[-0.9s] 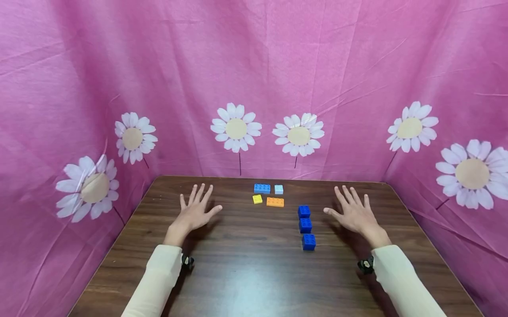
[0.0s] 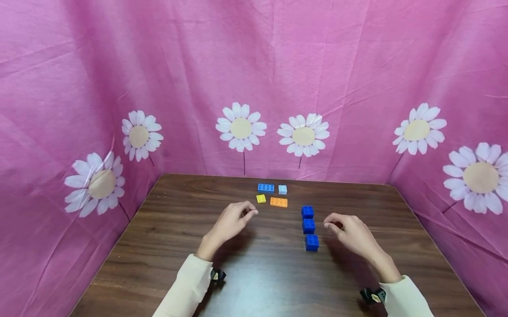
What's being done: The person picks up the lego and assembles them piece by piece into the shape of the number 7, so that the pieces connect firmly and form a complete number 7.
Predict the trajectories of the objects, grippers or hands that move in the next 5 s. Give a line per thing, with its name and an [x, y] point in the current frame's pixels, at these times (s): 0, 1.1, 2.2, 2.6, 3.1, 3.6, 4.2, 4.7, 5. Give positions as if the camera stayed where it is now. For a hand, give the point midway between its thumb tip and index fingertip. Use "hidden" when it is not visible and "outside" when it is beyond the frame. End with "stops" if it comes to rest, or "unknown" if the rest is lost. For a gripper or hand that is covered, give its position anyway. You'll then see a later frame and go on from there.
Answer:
dark blue square brick: [309, 226] [309, 226] [303, 226] [299, 227] [293, 228] [286, 231] [280, 232] stops
dark blue square brick: [312, 242] [312, 242] [312, 243] [311, 243] [306, 227] [293, 219] [284, 220] [281, 223] [280, 224]
left hand: [262, 215] [310, 227] [312, 229] [306, 230] [300, 232] [293, 233] [286, 235] stops
right hand: [332, 227] [319, 246] [315, 247] [314, 246] [309, 230] [297, 223] [286, 224] [282, 227] [282, 228]

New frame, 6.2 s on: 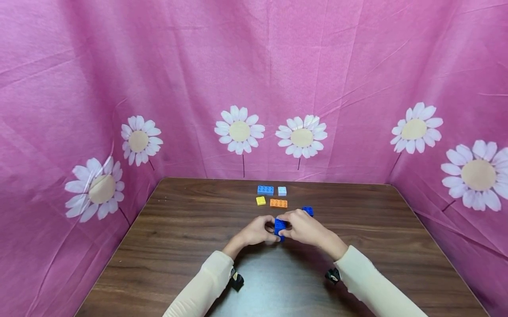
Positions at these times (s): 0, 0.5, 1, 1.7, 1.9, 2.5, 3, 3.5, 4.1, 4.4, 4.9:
left hand: [285, 237] [285, 237] [285, 237] [285, 236] [285, 236] [287, 227] stops
right hand: [282, 229] [283, 229] [282, 229] [282, 229] [284, 230] [287, 230] [304, 217] [314, 207] [310, 214] stops

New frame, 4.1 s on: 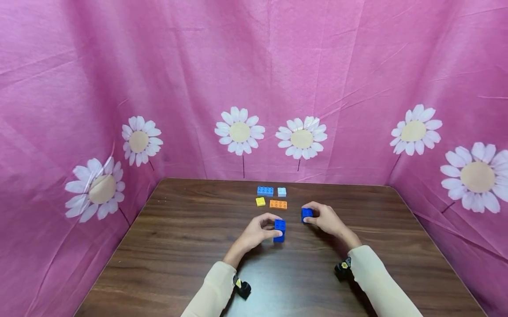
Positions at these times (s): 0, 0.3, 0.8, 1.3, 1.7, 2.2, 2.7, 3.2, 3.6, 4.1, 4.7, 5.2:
dark blue square brick: [306, 214] [307, 214] [306, 214] [305, 215] [303, 213] [298, 213] [294, 213] [288, 214] [283, 216] stops
right hand: [309, 215] [309, 216] [310, 216] [308, 215] [305, 214] [299, 215] [295, 216] [289, 217] [284, 219] stops

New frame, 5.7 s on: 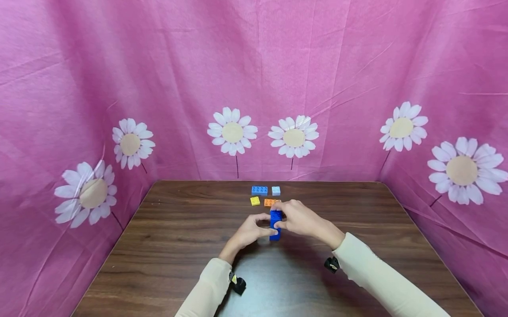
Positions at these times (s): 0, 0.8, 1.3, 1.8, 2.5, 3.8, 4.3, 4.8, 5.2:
left hand: [283, 228] [283, 229] [283, 228] [283, 229] [284, 227] [287, 217] stops
right hand: [277, 221] [277, 221] [278, 221] [278, 221] [290, 206] [282, 206] [283, 206] [285, 202] [286, 198]

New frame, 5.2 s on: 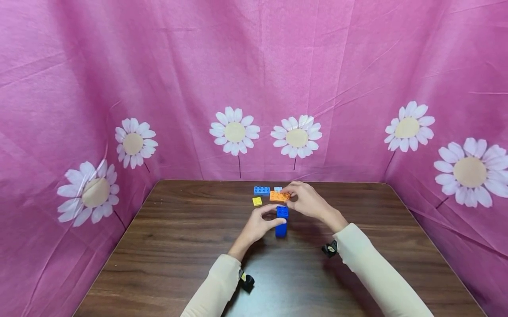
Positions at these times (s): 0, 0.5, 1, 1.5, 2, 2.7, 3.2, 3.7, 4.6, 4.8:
orange long brick: [279, 197] [279, 196] [278, 198] [277, 203] [277, 209] stops
right hand: [288, 199] [288, 198] [287, 201] [286, 206] [286, 211] stops

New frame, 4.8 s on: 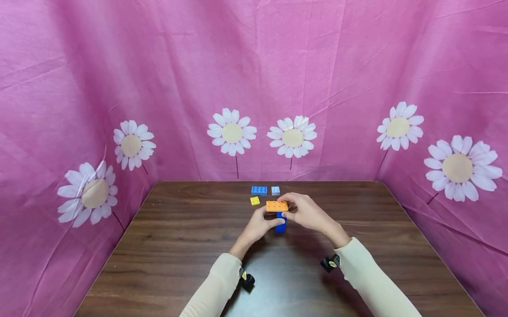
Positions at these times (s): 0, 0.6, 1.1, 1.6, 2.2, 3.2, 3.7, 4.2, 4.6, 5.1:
dark blue square brick: [280, 230] [300, 224] stops
dark blue square brick: [281, 225] [302, 218] stops
dark blue square brick: [281, 216] [302, 210] stops
orange long brick: [277, 206] [300, 200] stops
small yellow brick: [255, 201] [255, 201] [255, 201] [255, 201] [255, 201] [257, 208] [258, 212] [257, 215] [257, 215] [256, 207]
left hand: [289, 215] [270, 215] [255, 216] [251, 212] [253, 193] [262, 197] [259, 202] [260, 202] [259, 201] [258, 194]
right hand: [285, 210] [309, 204] [310, 204] [297, 204] [260, 212] [261, 215] [263, 218] [263, 218] [262, 218] [261, 209]

